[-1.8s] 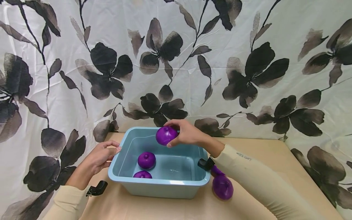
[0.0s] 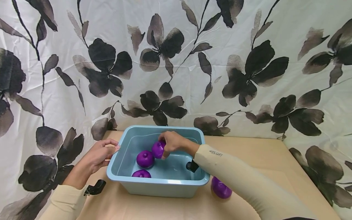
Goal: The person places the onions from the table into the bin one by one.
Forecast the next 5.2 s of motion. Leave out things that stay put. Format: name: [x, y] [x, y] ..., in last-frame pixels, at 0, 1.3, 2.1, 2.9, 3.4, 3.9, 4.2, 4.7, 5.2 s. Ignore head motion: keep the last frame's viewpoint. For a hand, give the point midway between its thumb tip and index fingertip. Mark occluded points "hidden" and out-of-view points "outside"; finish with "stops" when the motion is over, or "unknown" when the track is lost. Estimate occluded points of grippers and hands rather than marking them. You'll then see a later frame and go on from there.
purple onion: [159, 150] [172, 159] [166, 160] stops
purple onion: [222, 188] [222, 188] [222, 188] [222, 188] [223, 184] [220, 188] [219, 187] [225, 179] [226, 167]
right hand: [164, 150] [166, 150] [187, 137] [231, 161] [230, 180] [223, 189] [223, 188] [228, 180] [229, 167]

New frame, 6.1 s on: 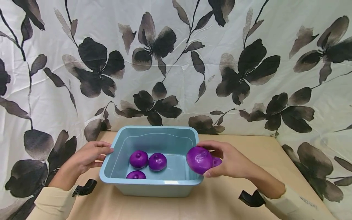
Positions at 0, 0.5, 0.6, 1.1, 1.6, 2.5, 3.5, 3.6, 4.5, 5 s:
purple onion: [200, 160] [183, 157] [181, 157] [165, 150] [153, 156] [150, 170] [159, 176] stops
right hand: [204, 160] [188, 156] [185, 156] [170, 150] [157, 156] [154, 171] [153, 160] [159, 153] [221, 154] [217, 165]

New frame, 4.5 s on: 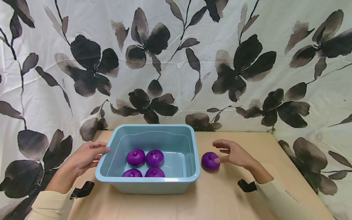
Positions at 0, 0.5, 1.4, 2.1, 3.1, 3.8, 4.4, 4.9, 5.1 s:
purple onion: [211, 161] [209, 162] [211, 159] [209, 151] [184, 147] [175, 146] [174, 146] [173, 152] [173, 154]
right hand: [218, 151] [214, 163] [217, 157] [216, 147] [193, 143] [180, 146] [177, 148] [176, 155] [176, 157]

